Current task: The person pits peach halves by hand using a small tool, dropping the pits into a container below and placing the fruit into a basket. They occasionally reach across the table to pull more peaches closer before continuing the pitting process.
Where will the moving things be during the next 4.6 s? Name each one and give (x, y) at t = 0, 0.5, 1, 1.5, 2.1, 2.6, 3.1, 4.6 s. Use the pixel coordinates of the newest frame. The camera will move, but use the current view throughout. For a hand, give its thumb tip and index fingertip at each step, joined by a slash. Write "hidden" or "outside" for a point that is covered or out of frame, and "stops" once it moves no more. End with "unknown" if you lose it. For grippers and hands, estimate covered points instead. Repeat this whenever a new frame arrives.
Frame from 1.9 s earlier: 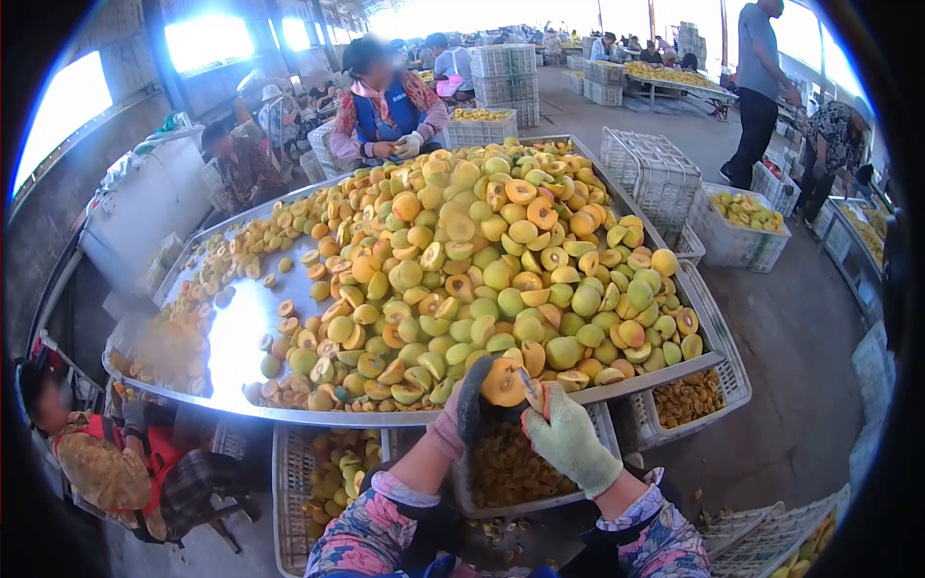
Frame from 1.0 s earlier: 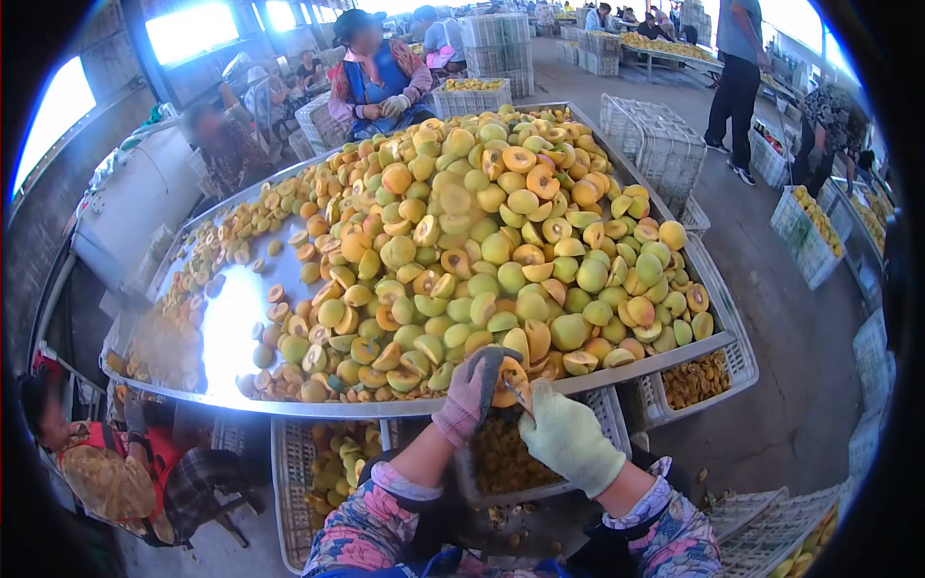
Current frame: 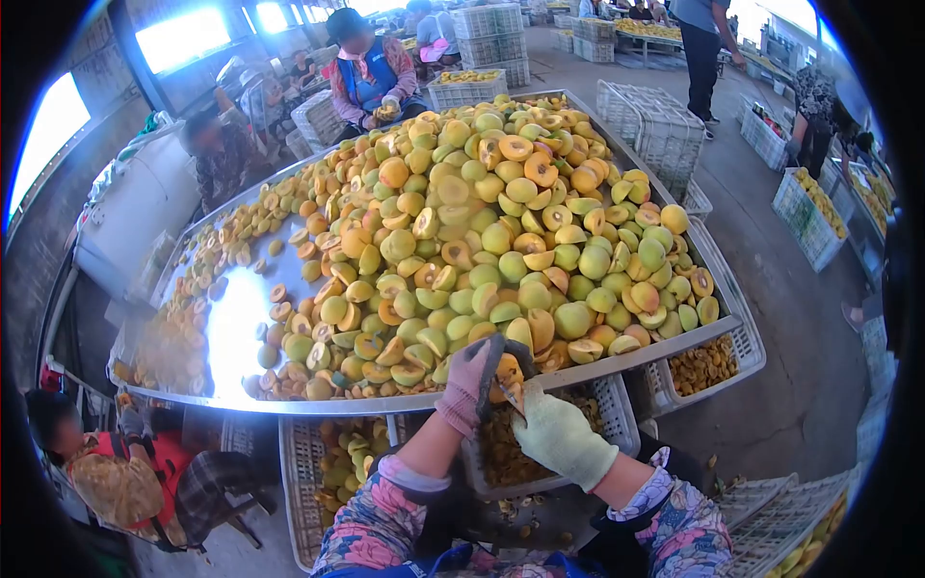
small metal pitting knife: (516, 396) (515, 397) (520, 399) (518, 400) (569, 399) (577, 401) (585, 407) (615, 361)
yellow peach half: (506, 376) (507, 375) (513, 376) (517, 372) (429, 378) hidden hidden hidden
orange peach half: (541, 171) (541, 171) (541, 171) (541, 171) (541, 171) (541, 171) (544, 156) (545, 359)
left hand: (495, 338)/(511, 348) (495, 339)/(512, 348) (508, 336)/(529, 354) (498, 337)/(530, 344) (415, 347)/(431, 350) (429, 355)/(408, 336) (549, 188)/(538, 150) (532, 345)/(558, 337)
right hand: (517, 417)/(527, 401) (516, 417)/(522, 398) (517, 423)/(519, 421) (510, 426)/(504, 427) (580, 417)/(591, 410) (596, 419)/(601, 413) (597, 425)/(605, 419) (605, 385)/(600, 379)

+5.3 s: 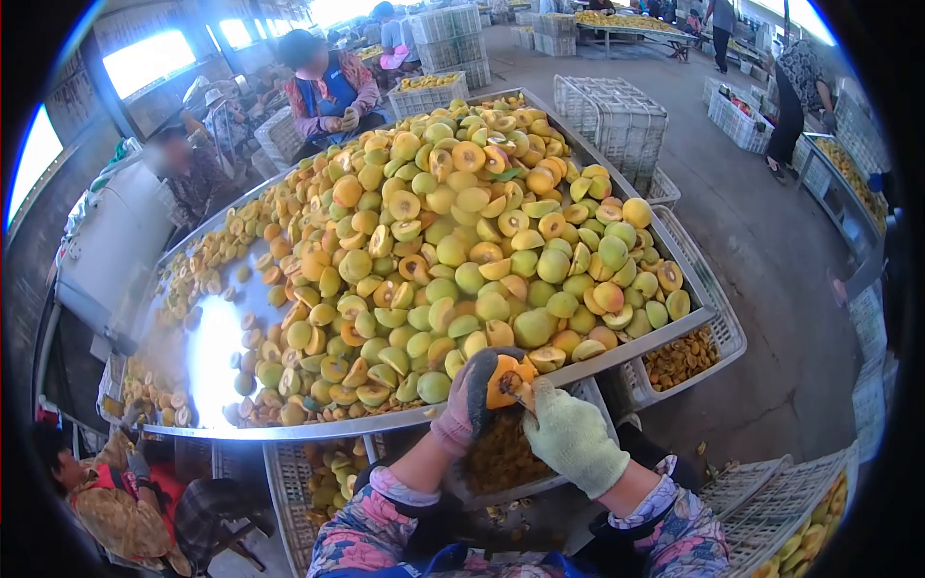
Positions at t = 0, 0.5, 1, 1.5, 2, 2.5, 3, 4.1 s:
small metal pitting knife: (523, 393) (518, 410) (513, 408) (553, 433) (536, 445) (538, 432) (528, 440) (486, 329)
orange peach half: (468, 156) (468, 156) (468, 156) (468, 156) (468, 156) hidden hidden (425, 336)
left hand: (498, 367)/(515, 357) (525, 394)/(514, 369) (511, 364)/(519, 357) (525, 385)/(524, 362) (344, 409)/(325, 396) (470, 161)/(470, 129) (465, 173)/(462, 163) (422, 345)/(445, 324)
right hand: (530, 413)/(541, 399) (517, 429)/(525, 413) (506, 434)/(505, 440) (560, 443)/(568, 443) (540, 459)/(559, 448) (551, 450)/(545, 438) (534, 470)/(538, 443) (477, 353)/(484, 341)

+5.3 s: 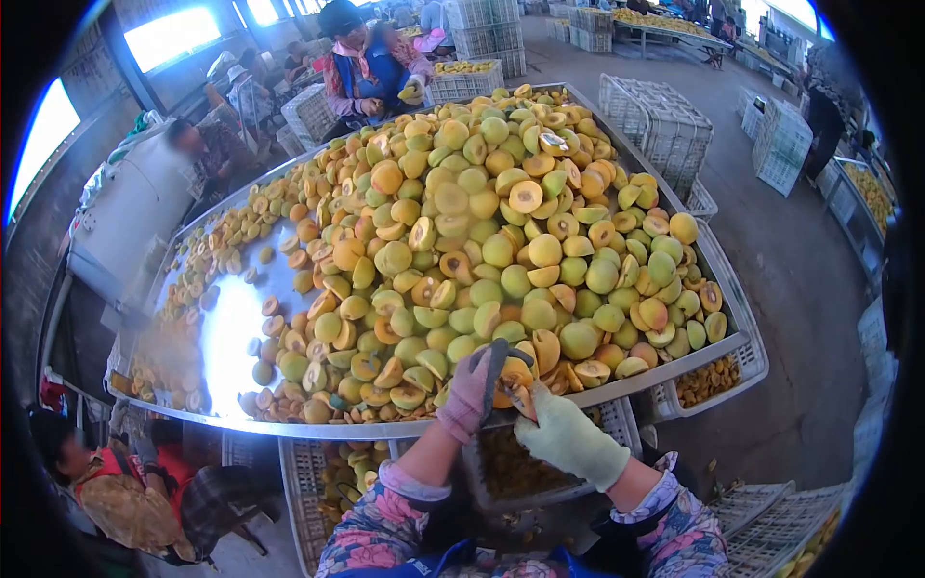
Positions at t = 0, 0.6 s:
orange peach half: (512, 381) (531, 381)
left hand: (512, 388)/(502, 343) (534, 375)/(527, 349)
right hand: (522, 419)/(530, 399) (524, 430)/(518, 435)

